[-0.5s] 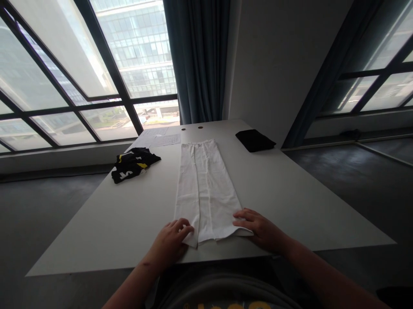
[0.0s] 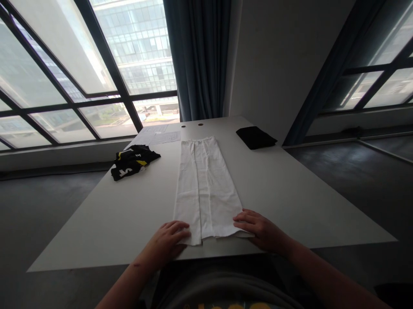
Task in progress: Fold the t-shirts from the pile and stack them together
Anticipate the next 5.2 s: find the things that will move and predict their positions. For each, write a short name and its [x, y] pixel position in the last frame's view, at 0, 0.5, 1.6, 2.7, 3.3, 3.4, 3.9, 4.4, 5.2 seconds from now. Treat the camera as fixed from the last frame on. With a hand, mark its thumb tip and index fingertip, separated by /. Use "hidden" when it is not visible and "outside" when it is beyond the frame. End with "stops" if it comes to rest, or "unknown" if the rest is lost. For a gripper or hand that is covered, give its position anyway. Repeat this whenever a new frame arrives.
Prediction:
white t-shirt: [206, 185] [207, 186] [205, 176] stops
left hand: [179, 243]/[190, 234] [167, 236]/[184, 225] [181, 179]/[178, 181] [203, 193]/[201, 180] [190, 180]/[190, 173] [188, 176]/[189, 170] [188, 160]/[186, 156] [181, 155]/[183, 154] [180, 179]/[178, 173]
right hand: [244, 233]/[233, 227] [239, 233]/[227, 219] [225, 174]/[224, 174] [207, 192]/[205, 180] [219, 177]/[217, 169] [220, 174]/[218, 166] [219, 162]/[219, 155] [221, 159]/[220, 155] [226, 175]/[224, 172]

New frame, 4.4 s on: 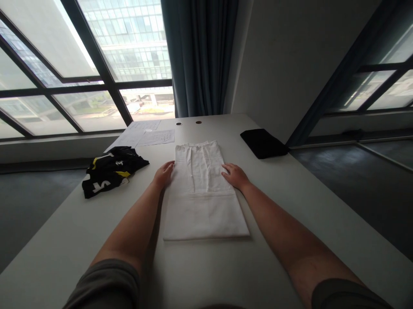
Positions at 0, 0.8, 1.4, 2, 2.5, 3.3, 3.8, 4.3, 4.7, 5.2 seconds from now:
white t-shirt: [203, 189] [203, 191] [206, 214] [206, 221] [207, 222] [205, 221] [206, 230] stops
left hand: [174, 166]/[176, 163] [172, 200]/[170, 191] [168, 225]/[170, 217] [177, 189]/[177, 179] [181, 164]/[182, 161] [171, 176]/[168, 174] [175, 204]/[177, 202] [169, 199]/[175, 196] [175, 204]/[177, 207] [191, 197]/[193, 185]
right hand: [224, 172]/[222, 166] [231, 196]/[227, 190] [237, 219]/[232, 215] [227, 191]/[223, 180] [218, 162]/[215, 158] [227, 175]/[222, 170] [231, 195]/[227, 193] [236, 197]/[229, 196] [242, 202]/[237, 203] [213, 197]/[209, 184]

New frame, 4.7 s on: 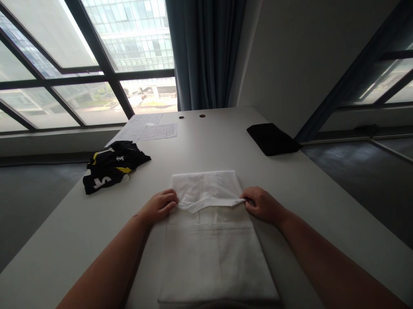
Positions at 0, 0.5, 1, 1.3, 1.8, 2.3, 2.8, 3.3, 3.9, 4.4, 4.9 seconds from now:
white t-shirt: [210, 232] [210, 231] [210, 228] [210, 206] [207, 205] [210, 204] [210, 200] [211, 193] [208, 193] [213, 196] [209, 197]
left hand: [178, 203]/[179, 206] [194, 195]/[196, 183] [197, 206]/[202, 191] [190, 183]/[193, 176] [184, 262]/[193, 238] [168, 238]/[189, 224] [167, 210]/[174, 207] [188, 176]/[188, 166] [188, 174]/[191, 174] [201, 182]/[203, 176] [196, 178]/[195, 179]
right hand: [248, 202]/[243, 203] [217, 196]/[213, 182] [216, 192]/[218, 176] [219, 174]/[216, 166] [242, 251]/[230, 238] [251, 220]/[243, 215] [256, 203]/[251, 208] [233, 178]/[232, 168] [223, 176]/[223, 168] [227, 175]/[228, 171] [226, 177]/[225, 172]

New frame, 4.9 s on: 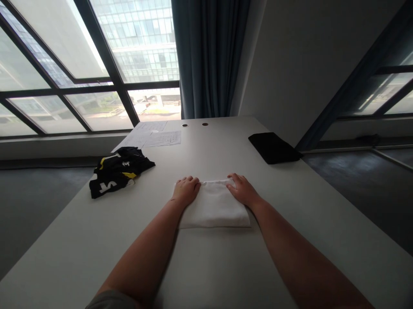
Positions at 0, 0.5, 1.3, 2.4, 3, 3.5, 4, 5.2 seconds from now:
white t-shirt: [212, 204] [213, 201] [204, 199] [205, 201] [204, 201] [204, 201] [200, 202] [243, 106]
left hand: [199, 184]/[198, 185] [197, 182]/[195, 183] [176, 187]/[178, 183] [169, 188]/[170, 186] [169, 186]/[170, 187] [173, 187]/[172, 190] stops
right hand: [228, 185]/[228, 179] [230, 181]/[230, 170] [228, 181]/[227, 174] [225, 173]/[226, 173] [224, 174]/[226, 176] [222, 176]/[222, 169] [222, 189]/[216, 182] [266, 85]/[262, 80]

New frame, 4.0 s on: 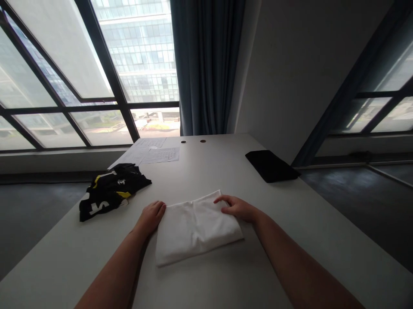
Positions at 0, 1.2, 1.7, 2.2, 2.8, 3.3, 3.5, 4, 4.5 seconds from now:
white t-shirt: [197, 228] [238, 128] [274, 159] [275, 162] stops
black t-shirt with white and yellow print: [113, 192] [113, 192] [113, 192] [113, 192] [112, 191] [113, 192] [129, 194] [157, 193] [199, 205]
left hand: [166, 205]/[165, 211] [168, 206]/[167, 212] [168, 206]/[167, 211] [168, 206]/[167, 211] [123, 198]/[114, 190] [122, 196]/[121, 194] [146, 203]/[147, 198] [175, 210]/[175, 207] [192, 218]/[190, 220]
right hand: [220, 212]/[214, 203] [258, 110]/[254, 106] [284, 172]/[288, 167] [286, 176]/[293, 171] [265, 194]/[265, 187] [228, 227]/[221, 214] [210, 246]/[201, 231] [213, 236]/[205, 227] [226, 208]/[221, 200]

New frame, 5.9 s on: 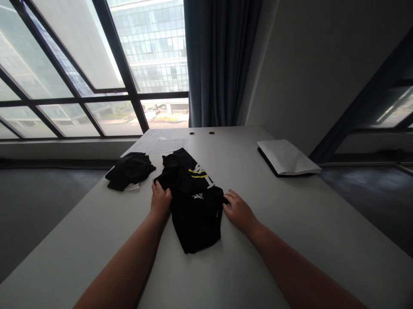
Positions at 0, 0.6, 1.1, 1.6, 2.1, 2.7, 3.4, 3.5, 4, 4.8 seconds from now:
black t-shirt with white and yellow print: [192, 197] [183, 197] [184, 198] [186, 198] [189, 195] [196, 202] [202, 222] [202, 220] [200, 222] [200, 223]
left hand: [169, 193]/[168, 186] [171, 188]/[170, 179] [179, 193]/[179, 188] [177, 195]/[180, 189] [172, 192]/[168, 188] [211, 238]/[207, 228] [200, 210]/[201, 198] [195, 204]/[194, 192] [175, 199]/[171, 201] [180, 201]/[181, 198]
right hand: [225, 204]/[220, 198] [220, 210]/[213, 207] [218, 220]/[207, 208] [189, 275]/[178, 253] [210, 230]/[209, 233] [240, 194]/[237, 193] [230, 201]/[225, 191] [220, 216]/[215, 203] [223, 214]/[227, 214] [213, 229]/[216, 227]

